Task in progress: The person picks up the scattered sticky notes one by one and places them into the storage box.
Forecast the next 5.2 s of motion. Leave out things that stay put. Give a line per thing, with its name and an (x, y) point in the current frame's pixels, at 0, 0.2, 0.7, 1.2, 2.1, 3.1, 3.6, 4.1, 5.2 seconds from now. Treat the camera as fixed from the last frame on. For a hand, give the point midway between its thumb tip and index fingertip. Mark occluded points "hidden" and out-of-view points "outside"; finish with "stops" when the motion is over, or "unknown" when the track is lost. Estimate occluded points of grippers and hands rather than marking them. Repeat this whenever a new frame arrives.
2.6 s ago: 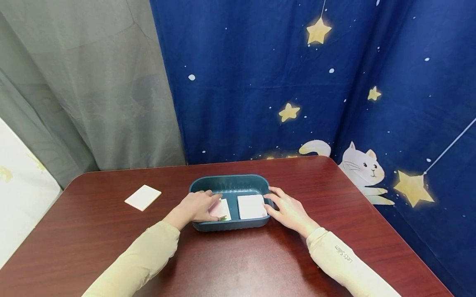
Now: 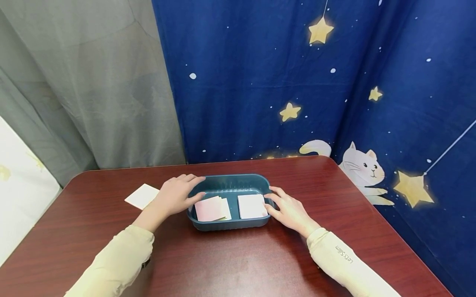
left hand: (200, 187) (192, 181) (169, 172) (151, 173) (140, 182) (142, 192) (143, 197) stops

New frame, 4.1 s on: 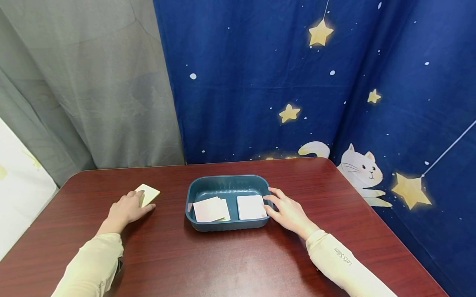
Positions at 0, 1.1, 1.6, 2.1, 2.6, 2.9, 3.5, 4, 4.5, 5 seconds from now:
yellow sticky note pad: (146, 196) (145, 196) (144, 196) (146, 196) (146, 198) (146, 197) (148, 198) (151, 200) (152, 199) (156, 196)

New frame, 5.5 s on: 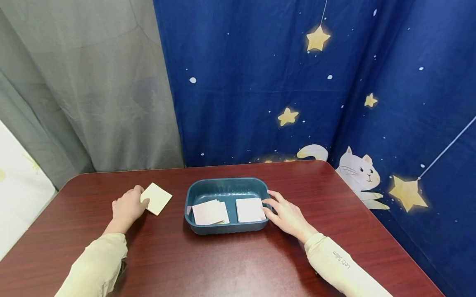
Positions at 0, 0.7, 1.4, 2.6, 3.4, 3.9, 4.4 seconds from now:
yellow sticky note pad: (155, 199) (153, 194) (166, 181) (199, 189) (207, 201) (208, 205) (209, 207)
left hand: (139, 197) (140, 187) (154, 174) (191, 180) (200, 191) (201, 196) (203, 197)

